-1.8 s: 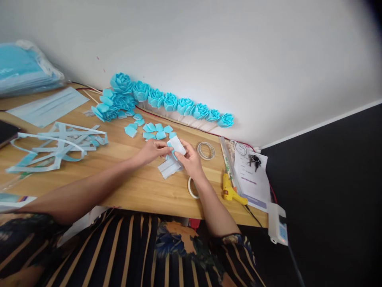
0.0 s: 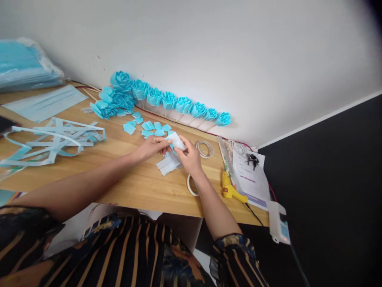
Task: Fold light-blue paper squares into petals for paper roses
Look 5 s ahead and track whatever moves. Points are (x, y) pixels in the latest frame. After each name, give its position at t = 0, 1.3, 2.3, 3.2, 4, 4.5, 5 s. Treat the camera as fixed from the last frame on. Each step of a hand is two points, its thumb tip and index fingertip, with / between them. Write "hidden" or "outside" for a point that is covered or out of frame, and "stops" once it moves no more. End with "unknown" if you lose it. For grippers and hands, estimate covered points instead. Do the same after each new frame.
right hand: (175, 149)/(176, 136) (176, 148)/(178, 133) (171, 150)/(177, 132) (184, 143)/(183, 130) (175, 148)/(171, 148) (176, 146)/(178, 145) (178, 145)/(178, 137)

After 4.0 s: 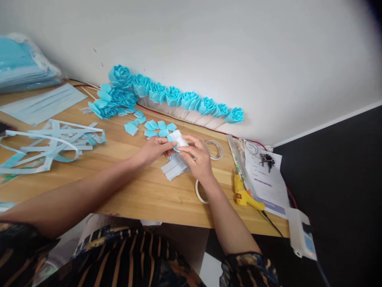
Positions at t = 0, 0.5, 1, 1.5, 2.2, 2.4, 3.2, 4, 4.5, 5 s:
light-blue and white paper piece: (177, 140) (178, 141) (180, 141) (181, 143) (181, 145) (182, 150) (181, 157) (178, 155) (176, 153) (177, 151)
left hand: (180, 144)/(173, 153) (179, 146)/(175, 154) (181, 148)/(175, 153) (179, 149)/(173, 154) (179, 147)/(174, 155) (180, 152)/(174, 159) (182, 156)/(173, 163) (180, 148)/(172, 157) (180, 146)/(174, 155) (179, 146)/(172, 154)
right hand: (180, 151)/(176, 151) (182, 148)/(185, 147) (184, 146)/(184, 137) (182, 148)/(182, 138) (186, 145)/(186, 140) (183, 148)/(183, 138) (179, 151)/(179, 148) (185, 151)/(179, 150) (183, 151)/(178, 150) (185, 145)/(182, 141)

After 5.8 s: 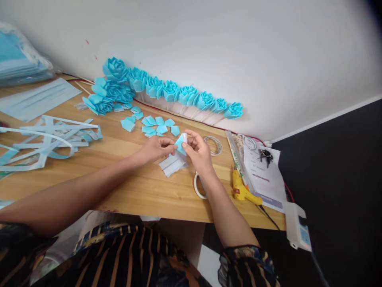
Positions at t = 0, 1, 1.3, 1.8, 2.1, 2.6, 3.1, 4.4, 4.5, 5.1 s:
right hand: (183, 143)/(184, 132) (182, 143)/(183, 133) (181, 145)/(181, 134) (181, 143)/(182, 142) (179, 145)/(180, 147) (181, 143)/(181, 141) (181, 144)/(182, 148) stops

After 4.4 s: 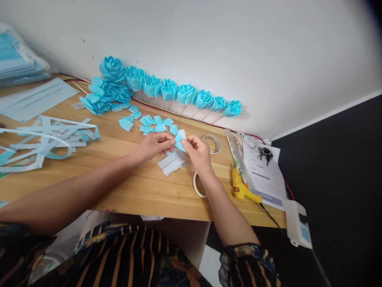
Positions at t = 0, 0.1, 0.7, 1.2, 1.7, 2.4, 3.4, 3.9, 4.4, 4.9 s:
right hand: (182, 140)/(182, 144) (182, 141)/(182, 144) (179, 142)/(181, 146) (179, 142)/(179, 144) (180, 142)/(180, 145) (187, 137)/(182, 137) (178, 144)/(179, 144) (179, 144)/(179, 145) (178, 145)/(179, 147) (181, 141)/(177, 137)

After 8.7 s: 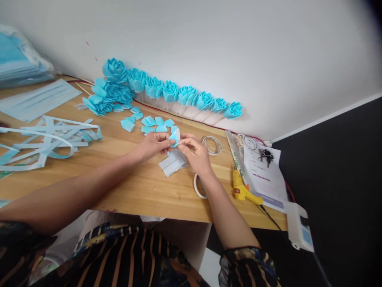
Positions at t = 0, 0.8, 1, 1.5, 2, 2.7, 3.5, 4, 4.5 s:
light-blue and white paper piece: (175, 138) (177, 139) (176, 140) (178, 148) (176, 149) (175, 146) stops
left hand: (179, 143)/(170, 148) (179, 144)/(172, 150) (179, 146)/(172, 149) (178, 151)/(171, 155) (179, 150)/(171, 153) (178, 148)/(172, 151) (181, 147)/(174, 149) (180, 144)/(174, 148) (178, 145)/(173, 149)
right hand: (178, 145)/(178, 146) (179, 144)/(178, 141) (178, 145)/(177, 143) (177, 146)/(177, 144) (180, 145)/(176, 146) (183, 145)/(174, 142) (181, 145)/(171, 141) (184, 140)/(178, 143) (184, 141)/(181, 147)

